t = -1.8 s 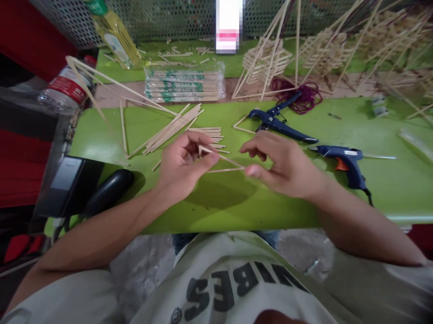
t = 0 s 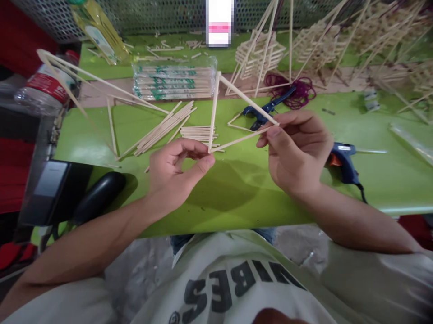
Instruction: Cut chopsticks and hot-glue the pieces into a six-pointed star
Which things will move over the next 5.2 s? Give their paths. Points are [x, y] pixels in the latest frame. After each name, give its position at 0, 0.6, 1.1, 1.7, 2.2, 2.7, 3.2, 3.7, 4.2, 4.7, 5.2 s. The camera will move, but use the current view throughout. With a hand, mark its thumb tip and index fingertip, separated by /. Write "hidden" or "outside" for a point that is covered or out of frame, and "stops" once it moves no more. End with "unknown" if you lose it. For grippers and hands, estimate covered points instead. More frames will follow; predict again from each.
small chopstick triangle: [235, 117] [229, 126] [238, 121] [328, 38] [324, 37] [315, 48] [243, 113] [229, 128] [229, 129] [228, 133] [228, 135]
small chopstick triangle: [244, 122] [244, 122] [244, 122] [244, 122] [244, 122] [234, 124] [245, 118] [243, 132] [240, 129] [234, 138] [233, 136]
left hand: [217, 157]/[208, 153] [216, 162]/[202, 158] [208, 162]/[200, 158] [231, 135]/[234, 126] [227, 125]/[228, 127] [221, 127]/[216, 130] [220, 137]/[205, 131] [218, 139]/[209, 135] [218, 142]/[205, 140] [224, 139]/[214, 138] [226, 141]/[214, 136]
right hand: [268, 128]/[275, 124] [258, 135]/[265, 132] [276, 122]/[284, 121] [374, 51]/[354, 69] [381, 54]/[351, 66] [367, 46]/[348, 71] [271, 108]/[278, 108] [251, 122]/[259, 118] [251, 123]/[258, 120] [250, 125]/[256, 122] [248, 126]/[256, 121]

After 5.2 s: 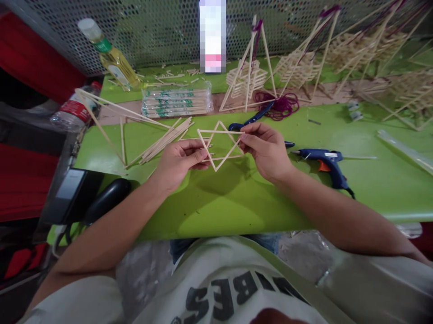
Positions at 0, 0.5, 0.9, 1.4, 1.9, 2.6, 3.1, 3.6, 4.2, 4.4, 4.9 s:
small chopstick triangle: [219, 145] [218, 145] [216, 144] [217, 146] [217, 148] [218, 145] [217, 144] [218, 145] [216, 149] [217, 150] [218, 156]
small chopstick triangle: [221, 146] [220, 146] [218, 145] [219, 148] [219, 149] [221, 146] [218, 145] [220, 147] [217, 150] [218, 152] [220, 158]
left hand: [215, 150]/[208, 146] [215, 150]/[208, 148] [213, 149]/[206, 149] [216, 153]/[206, 150] [218, 155]/[207, 152] [212, 153]/[207, 148] [211, 152]/[206, 149] [211, 152]/[207, 150] [213, 153]/[205, 156] [214, 153]/[205, 156] [214, 154]/[207, 150]
right hand: [234, 137]/[243, 133] [233, 135]/[242, 133] [229, 139]/[234, 145] [228, 138]/[232, 149] [227, 140]/[232, 149] [231, 140]/[234, 148] [225, 145]/[235, 147] [224, 144]/[235, 147] [223, 146]/[233, 150] [222, 147]/[233, 152] [220, 148]/[232, 155]

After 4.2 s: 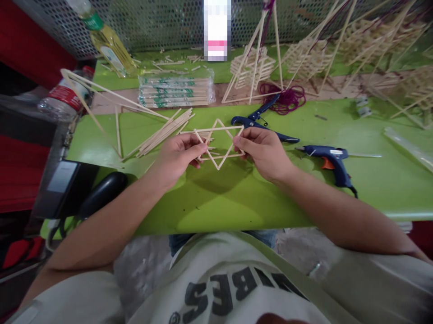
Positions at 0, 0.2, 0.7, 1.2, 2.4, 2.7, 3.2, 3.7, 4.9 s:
small chopstick triangle: [219, 142] [219, 144] [220, 150] [220, 160] [224, 170] [224, 172] [226, 172] [228, 169] [231, 155]
small chopstick triangle: [220, 144] [220, 146] [222, 152] [222, 163] [227, 166] [228, 165] [230, 164] [232, 155] [232, 163]
left hand: [215, 147]/[206, 150] [216, 147]/[206, 150] [216, 147]/[208, 144] [216, 160]/[211, 154] [208, 173]/[210, 177] [208, 173]/[208, 179] [211, 173]/[209, 181] [214, 169]/[213, 177] [202, 144]/[211, 145]
right hand: [225, 139]/[236, 145] [224, 141]/[235, 146] [223, 142]/[235, 149] [222, 151]/[231, 156] [243, 165]/[239, 160] [241, 169]/[239, 159] [246, 167]/[244, 159] [247, 165]/[246, 156] [250, 160]/[248, 163]

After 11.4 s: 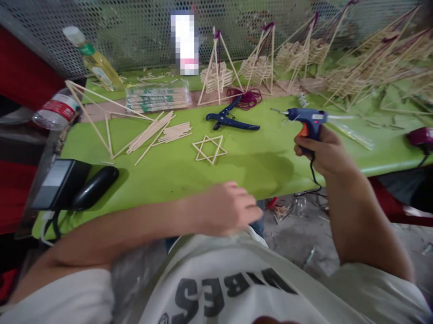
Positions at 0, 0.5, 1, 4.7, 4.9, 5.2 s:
blue hot glue gun: [309, 119] [273, 65] [257, 106] [243, 117] [244, 121] [245, 131]
left hand: [245, 208]/[247, 213] [193, 148]/[197, 150] [186, 139]/[190, 139] [202, 148]/[205, 140] [200, 146]/[200, 136] [209, 155]/[205, 141]
right hand: [293, 138]/[302, 134] [251, 96]/[257, 91] [241, 125]/[246, 122] [231, 126]/[238, 132] unknown

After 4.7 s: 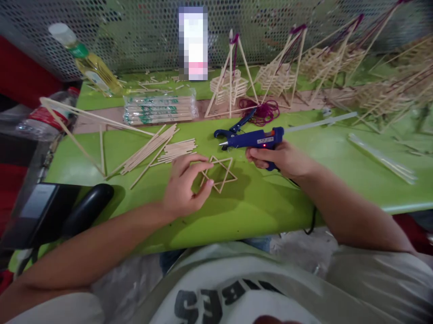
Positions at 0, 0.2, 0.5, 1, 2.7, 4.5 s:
blue hot glue gun: [260, 140] [260, 146] [261, 159] [260, 161] hidden [259, 143]
left hand: [209, 177]/[213, 168] [206, 172]/[207, 160] [215, 181]/[211, 163] [219, 183]/[214, 165] [231, 42]/[227, 38] [210, 174]/[209, 169]

